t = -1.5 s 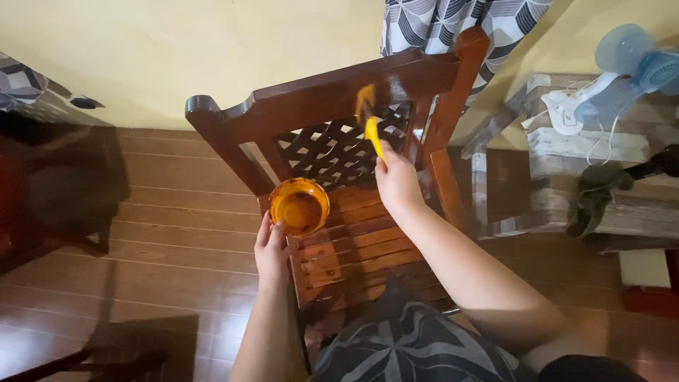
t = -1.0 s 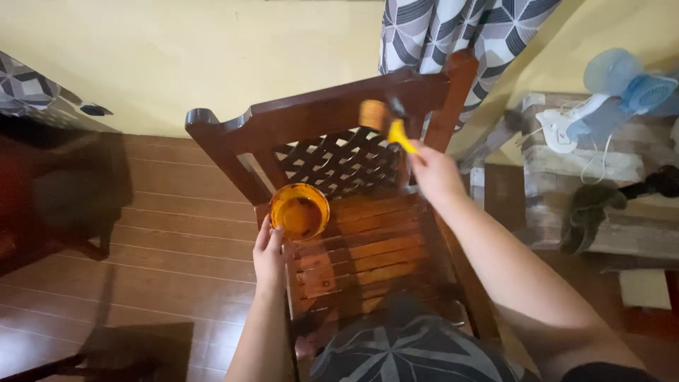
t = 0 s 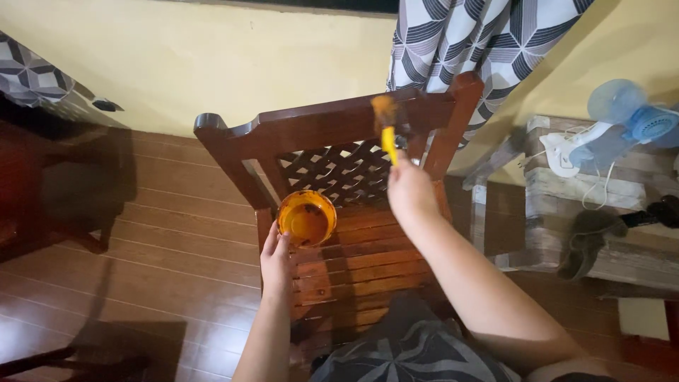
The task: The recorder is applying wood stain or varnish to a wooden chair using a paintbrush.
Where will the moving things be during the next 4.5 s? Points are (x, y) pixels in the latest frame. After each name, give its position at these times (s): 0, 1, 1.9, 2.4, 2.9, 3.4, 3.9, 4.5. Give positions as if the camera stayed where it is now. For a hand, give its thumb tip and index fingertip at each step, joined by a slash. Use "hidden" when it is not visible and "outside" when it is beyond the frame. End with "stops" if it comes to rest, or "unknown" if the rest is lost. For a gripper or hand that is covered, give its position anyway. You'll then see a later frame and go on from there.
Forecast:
yellow-handled paintbrush: (387, 134) (428, 195) (415, 139) (269, 100) (294, 95) (287, 92) (410, 81) (432, 88)
orange bowl of varnish: (307, 219) (304, 215) (291, 222) (253, 241) (243, 243) (256, 231) (272, 224) (289, 217)
left hand: (286, 233)/(280, 220) (283, 229)/(277, 216) (269, 238)/(264, 224) (231, 261)/(226, 246) (222, 264)/(216, 250) (233, 251)/(228, 237) (249, 242)/(244, 229) (265, 234)/(260, 220)
right hand: (400, 167)/(404, 151) (438, 202)/(435, 199) (439, 156)/(434, 160) (308, 112)/(295, 100) (331, 73)/(306, 83) (324, 72)/(302, 78) (460, 62)/(423, 70) (471, 86)/(450, 82)

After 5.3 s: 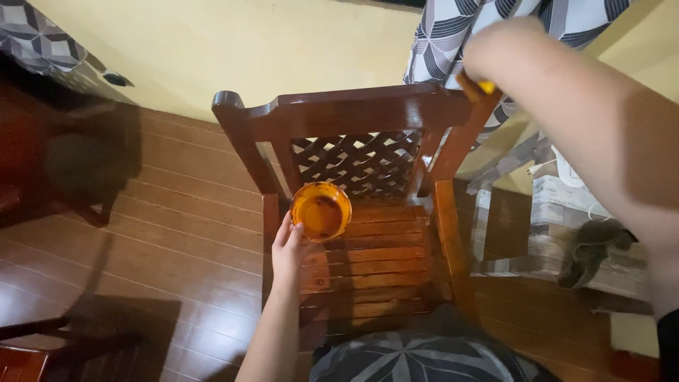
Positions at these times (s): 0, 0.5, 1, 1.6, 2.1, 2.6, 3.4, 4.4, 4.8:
yellow-handled paintbrush: (483, 86) (480, 80) (395, 79) (311, 89) (330, 93) (303, 86) (313, 89) (301, 97) (406, 124)
orange bowl of varnish: (320, 211) (314, 214) (302, 218) (280, 231) (282, 227) (276, 230) (277, 230) (274, 227) (291, 216)
left hand: (299, 225)/(293, 211) (292, 229)/(285, 216) (279, 235)/(274, 220) (260, 248)/(255, 233) (261, 244)/(256, 230) (256, 247)/(251, 234) (255, 249)/(251, 235) (253, 244)/(249, 231) (267, 234)/(264, 219)
right hand: (484, 73)/(486, 66) (499, 90)/(504, 85) (427, 69)/(428, 74) (322, 80)/(338, 83) (340, 81)/(364, 79) (323, 86)/(326, 80) (328, 76)/(322, 72) (329, 96)/(322, 96) (443, 147)/(432, 126)

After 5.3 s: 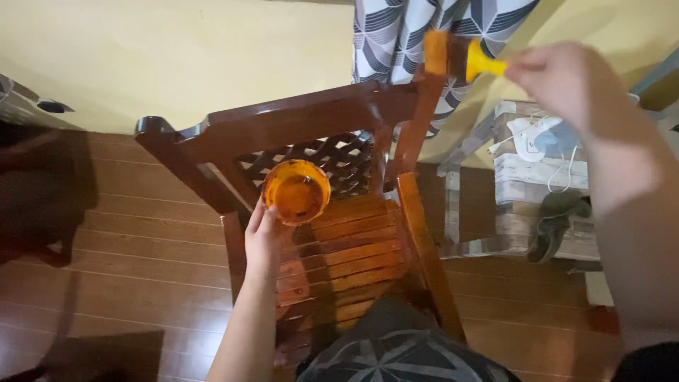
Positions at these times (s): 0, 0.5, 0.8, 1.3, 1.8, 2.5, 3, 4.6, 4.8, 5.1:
yellow-handled paintbrush: (475, 62) (461, 106) (446, 144) (415, 162) (431, 132) (450, 122) (422, 170) hidden (429, 65) (440, 50)
orange bowl of varnish: (296, 191) (314, 185) (319, 187) (322, 197) (321, 197) (321, 199) (319, 202) (321, 201) stops
left hand: (271, 207)/(266, 191) (291, 200)/(285, 184) (296, 201)/(289, 187) (299, 210)/(293, 195) (298, 210)/(292, 195) (298, 213)/(292, 198) (296, 214)/(289, 201) (299, 214)/(291, 202) stops
right hand: (511, 74)/(512, 65) (478, 140)/(480, 123) (461, 167)/(461, 154) (434, 167)/(436, 168) (455, 144)/(454, 140) (460, 156)/(463, 137) (433, 189)/(429, 178) unknown

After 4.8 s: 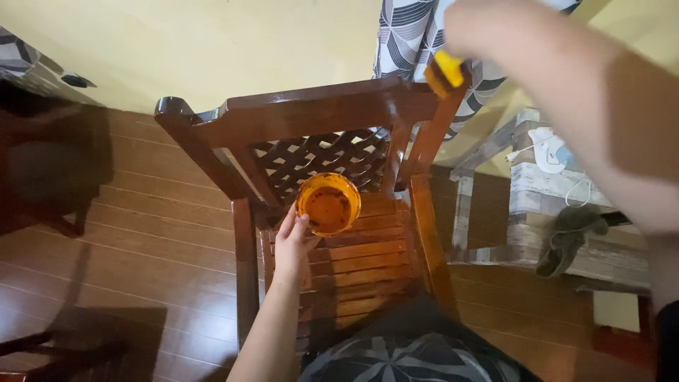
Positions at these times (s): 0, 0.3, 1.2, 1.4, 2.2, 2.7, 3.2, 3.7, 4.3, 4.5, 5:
yellow-handled paintbrush: (449, 69) (462, 53) (453, 145) (448, 140) (489, 76) (507, 64) (425, 181) (468, 144) (371, 155) (314, 174) (375, 150)
orange bowl of varnish: (328, 204) (331, 206) (331, 217) (325, 222) (332, 222) (330, 226) (324, 232) (318, 242) (312, 243) (307, 243) (297, 244)
left hand: (304, 216)/(297, 202) (306, 219)/(299, 205) (305, 229)/(298, 216) (299, 234)/(293, 221) (307, 232)/(300, 219) (303, 237)/(298, 224) (300, 243)/(295, 231) (294, 252)/(293, 239) (288, 255)/(286, 243) (283, 255)/(281, 243) (273, 257)/(271, 245)
right hand: (453, 24)/(465, 17) (479, 32)/(489, 27) (468, 145)/(477, 148) (464, 139)/(467, 139) (523, 65)/(518, 60) (541, 59)/(540, 55) (445, 204)/(444, 199) (457, 176)/(470, 154) (366, 190)/(376, 169) (324, 207)/(326, 185) (386, 179)/(389, 161)

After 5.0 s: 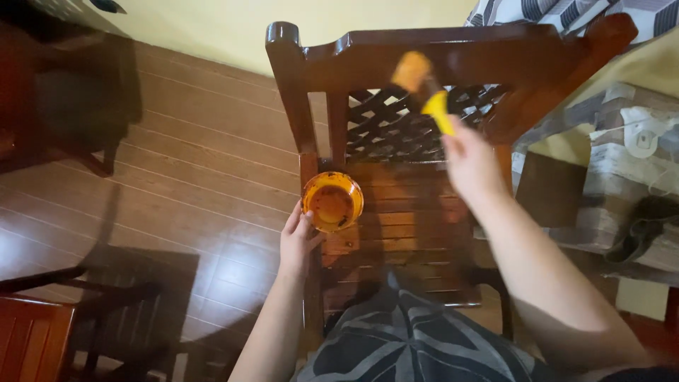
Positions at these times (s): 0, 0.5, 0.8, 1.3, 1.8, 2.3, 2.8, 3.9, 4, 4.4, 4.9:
yellow-handled paintbrush: (435, 104) (393, 146) (392, 118) (481, 145) (427, 176) (388, 164) (334, 172) (377, 219) (377, 245) (371, 301) (355, 301)
orange bowl of varnish: (332, 201) (331, 201) (329, 204) (332, 207) (336, 232) (327, 242) (315, 252) (337, 289) stops
left hand: (309, 213)/(305, 200) (307, 213)/(303, 201) (305, 216)/(303, 202) (310, 217)/(307, 204) (314, 242)/(310, 230) (307, 256)/(302, 245) (294, 268)/(289, 257) (318, 309)/(311, 293) (321, 310)/(313, 293) (326, 315)/(316, 295) (321, 309)/(312, 287)
right hand: (444, 140)/(449, 119) (411, 173)/(413, 155) (405, 146)/(408, 129) (482, 171)/(481, 159) (428, 185)/(424, 178) (384, 175)/(384, 168) (338, 185)/(339, 182) (402, 222)/(392, 216) (405, 243)/(389, 232) (401, 300)/(388, 296) (385, 308)/(377, 297)

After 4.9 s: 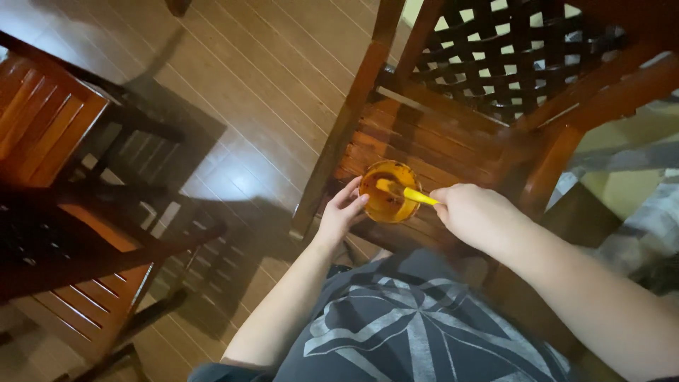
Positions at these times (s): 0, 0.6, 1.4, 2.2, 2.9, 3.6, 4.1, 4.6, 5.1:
yellow-handled paintbrush: (411, 194) (408, 191) (397, 177) (411, 178) (396, 110) (440, 132) (379, 121) (483, 165) (483, 156)
orange bowl of varnish: (389, 191) (381, 193) (383, 187) (378, 179) (375, 179) (378, 185) (369, 192) (393, 197) (395, 197)
left hand: (364, 198)/(361, 180) (363, 198)/(359, 175) (360, 191)/(358, 174) (360, 187)/(351, 169) (362, 187)/(350, 177) (365, 191)/(354, 180) (359, 196)/(346, 187) (379, 201)/(370, 186) (381, 200)/(371, 185)
right hand: (439, 210)/(432, 200) (424, 204)/(427, 210) (417, 200)/(415, 188) (429, 198)/(426, 188) (405, 117)/(401, 116) (443, 140)/(443, 138) (385, 129)/(385, 127) (484, 171)/(484, 173) (478, 166)/(478, 171)

